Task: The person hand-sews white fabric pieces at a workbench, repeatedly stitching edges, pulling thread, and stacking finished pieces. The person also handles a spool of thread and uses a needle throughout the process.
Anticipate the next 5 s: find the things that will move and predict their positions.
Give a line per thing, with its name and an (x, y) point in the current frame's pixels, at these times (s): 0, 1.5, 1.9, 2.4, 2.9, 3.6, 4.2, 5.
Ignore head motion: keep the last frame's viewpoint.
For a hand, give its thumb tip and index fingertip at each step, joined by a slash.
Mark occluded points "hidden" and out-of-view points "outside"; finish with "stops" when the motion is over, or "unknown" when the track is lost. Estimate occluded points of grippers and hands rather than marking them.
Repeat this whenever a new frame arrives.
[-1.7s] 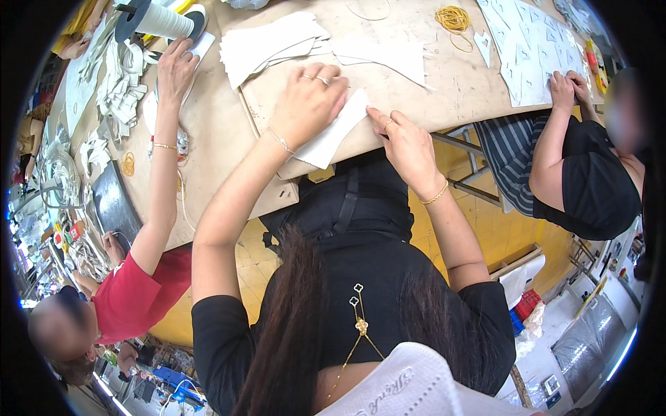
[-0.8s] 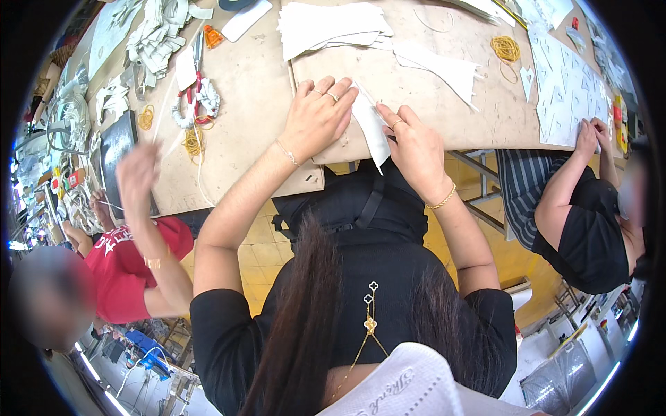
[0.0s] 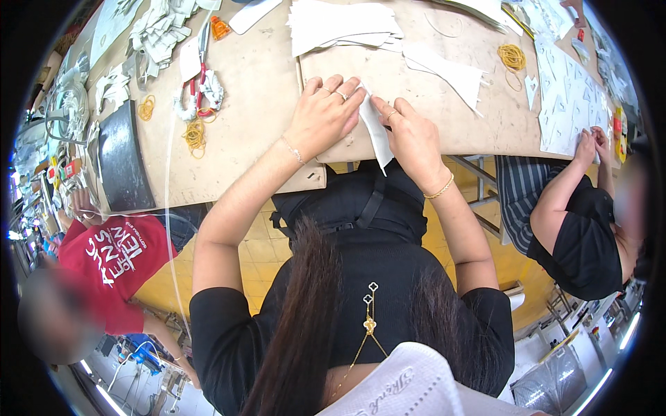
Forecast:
white flared fabric piece: (373, 125) (368, 119) (369, 120) (370, 121) (365, 134) (381, 133) (448, 73) (448, 73)
white flared fabric piece: hidden hidden hidden hidden hidden hidden (349, 26) (348, 66)
small dark thread snips: (387, 128) (404, 162) (415, 159) (429, 156) (443, 153) (451, 146) (507, 149) (402, 114)
short narrow white tape strip: hidden hidden hidden hidden (413, 141) hidden hidden (367, 123)
left hand: (353, 111)/(361, 90) (347, 124)/(372, 100) (354, 131)/(378, 114) (367, 132)/(385, 114) (369, 132)/(369, 123) (391, 128)/(387, 122) (332, 34)/(328, 17) (342, 70)/(332, 62)
right hand: (388, 124)/(375, 98) (406, 154)/(391, 134) (414, 152)/(398, 133) (421, 160)/(405, 140) (435, 159)/(447, 143) (447, 144)/(451, 136) (487, 144)/(496, 132) (386, 123)/(387, 117)

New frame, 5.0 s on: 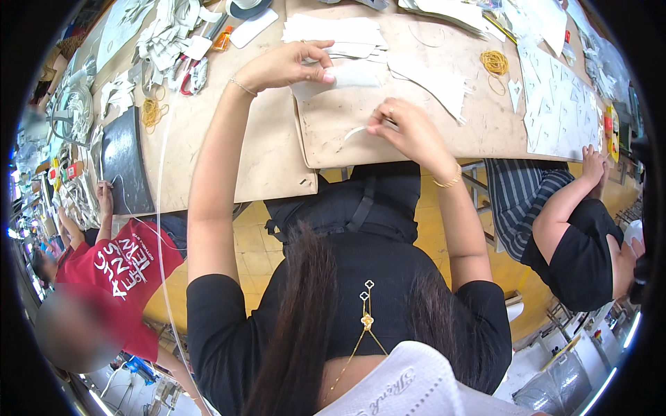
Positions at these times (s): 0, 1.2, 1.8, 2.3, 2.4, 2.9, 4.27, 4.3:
white flared fabric piece: (337, 78) (330, 129) (348, 131) (351, 134) stops
small dark thread snips: (388, 122) (356, 108) (398, 130) (397, 127) (396, 127) (392, 123) hidden hidden
short narrow white tape strip: (356, 131) (363, 149) (393, 176) (395, 165) (395, 165) (398, 163) hidden hidden
left hand: (331, 81)/(323, 75) (332, 146)/(329, 129) (336, 144)/(332, 117) (348, 153)/(350, 125) (351, 155)/(354, 126) (356, 158)/(364, 125) (371, 152)/(387, 131) (372, 151)/(388, 130)
right hand: (373, 130)/(374, 125) (338, 115)/(343, 125) (374, 132)/(382, 139) (377, 130)/(387, 134) (378, 131)/(387, 134) (377, 128)/(384, 134) (400, 163)/(398, 147) (399, 164)/(397, 146)

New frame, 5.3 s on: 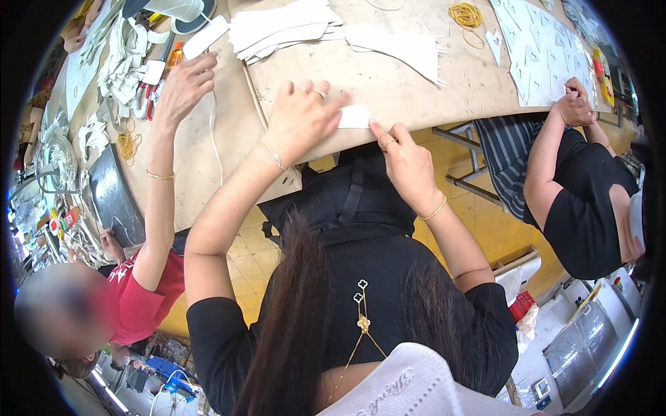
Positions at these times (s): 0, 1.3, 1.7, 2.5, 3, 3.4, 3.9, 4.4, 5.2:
white flared fabric piece: (333, 114) (337, 134) (339, 135) (339, 132) (339, 133) (339, 135) (337, 136) (333, 133) (317, 114)
short narrow white tape strip: hidden (329, 83) (339, 74) (331, 81) (333, 79) (332, 98) hidden hidden hidden
left hand: (326, 110)/(339, 92) (319, 117)/(325, 103) (319, 117)/(324, 104) (319, 119)/(326, 106) (319, 119)/(327, 105) (320, 118)/(326, 104) (321, 117)/(325, 103) (313, 108)/(318, 87) (299, 112)/(303, 88)
right hand: (385, 144)/(375, 124) (334, 73)/(340, 68) (347, 83)/(354, 83) (333, 72)/(336, 66) (331, 78)/(333, 70) (343, 107)/(341, 99) (343, 118)/(337, 106) (344, 124)/(338, 108) (336, 114)/(329, 105)

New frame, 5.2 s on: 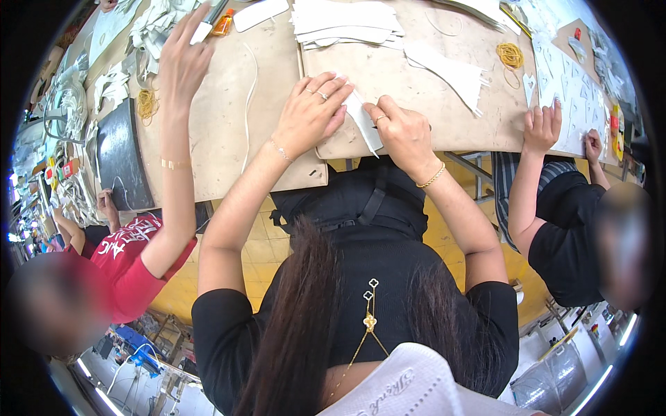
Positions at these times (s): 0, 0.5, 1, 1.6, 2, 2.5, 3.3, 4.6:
white flared fabric piece: (359, 114) (359, 112) (364, 114) (348, 102) stops
small dark thread snips: hidden (431, 122) hidden hidden hidden (402, 111) (401, 100) hidden
short narrow white tape strip: hidden hidden hidden hidden (384, 100) (371, 108) (407, 135) (409, 117)
left hand: (340, 108)/(351, 86) (346, 116)/(363, 98) (345, 126)/(370, 109) (354, 128)/(359, 104) (354, 126)/(359, 101) (355, 127)/(360, 101) (355, 126)/(364, 101) (364, 114)/(364, 95)
right hand: (378, 119)/(374, 109) (381, 121)/(375, 107) (429, 118)/(422, 108) (444, 29)/(448, 28) (395, 102)/(393, 92) (381, 105)/(384, 102) (383, 103)/(387, 111) (421, 94)/(447, 85)

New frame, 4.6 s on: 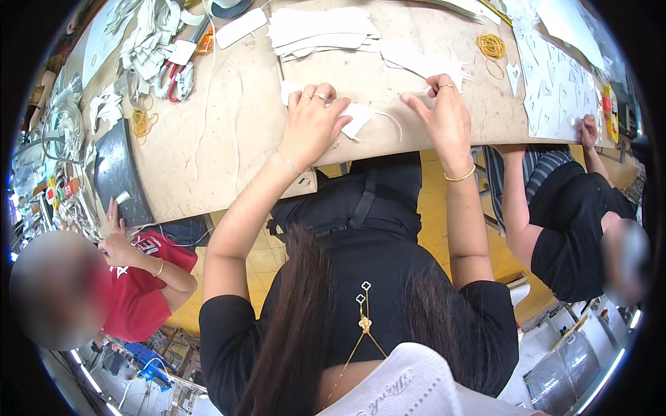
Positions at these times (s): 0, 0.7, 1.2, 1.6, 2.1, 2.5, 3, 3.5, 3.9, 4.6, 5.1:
white flared fabric piece: (330, 108) (326, 110) (326, 123) (322, 129) (318, 129) (387, 73) (430, 72) (435, 62) stops
small dark thread snips: hidden (407, 115) (393, 121) (390, 124) (399, 113) (390, 133) (472, 172) (430, 129) (379, 125) (380, 123) (366, 89)
short narrow white tape strip: (392, 119) (390, 116) (381, 120) (374, 120) (389, 131) (425, 152) (459, 175) hidden hidden hidden hidden
long narrow white tape strand: (206, 109) (206, 109) (206, 109) (206, 109) (206, 109) (206, 109) (206, 109) (206, 109) (203, 99) (207, 65) (198, 33)
left hand: (347, 119)/(346, 101) (343, 115)/(340, 100) (340, 126)/(334, 112) (342, 129)/(337, 122) (337, 129)/(331, 122) (395, 81)/(385, 69) (418, 83)/(423, 56) (325, 53)/(319, 34) (195, 110)/(193, 109) (226, 49)/(208, 49) (215, 36)/(221, 44)
right hand: (401, 95)/(427, 83) (408, 124)/(406, 94) (404, 129)/(395, 107) (403, 132)/(391, 113) (402, 121)/(399, 104) (382, 138)/(395, 132) (463, 174)/(473, 169) (419, 131)/(425, 117) (366, 126)/(366, 113) (362, 128)/(367, 116) (333, 88)/(338, 87)

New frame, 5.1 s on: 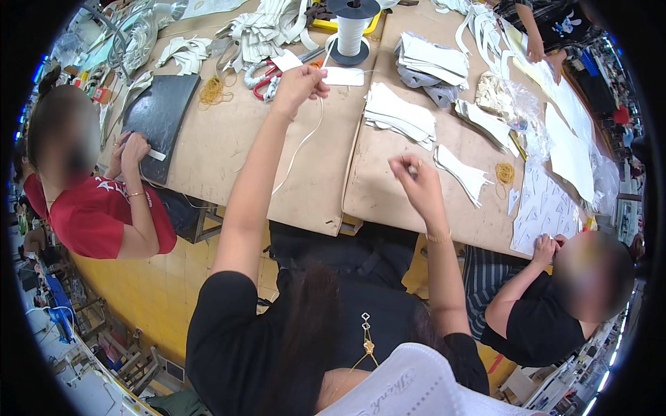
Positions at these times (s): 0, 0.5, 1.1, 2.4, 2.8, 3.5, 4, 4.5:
small dark thread snips: (413, 173) (362, 106) (446, 293) hidden (472, 215) hidden hidden (431, 298)
long narrow white tape strand: (326, 60) (375, 141) (414, 190) (401, 187) (432, 187) (475, 241) (457, 226) (402, 170)
dark spool of white tape: (351, 31) (355, 31) (354, 38) (347, 17) (414, 69) (362, 42) (353, 31) (347, 23)
left hand: (325, 70)/(324, 78) (383, 196)/(373, 202) (318, 151)/(306, 147) (355, 39)/(360, 43) (412, 204)/(417, 203) (403, 246)/(409, 238) (344, 20)/(357, 23) (362, 37)/(365, 42)
right hand: (393, 162)/(393, 162) (364, 61)/(351, 66) (430, 296)/(431, 303) (431, 281)/(434, 280) (467, 164)/(444, 171) (501, 376)/(500, 374) outside (439, 304)/(442, 294)

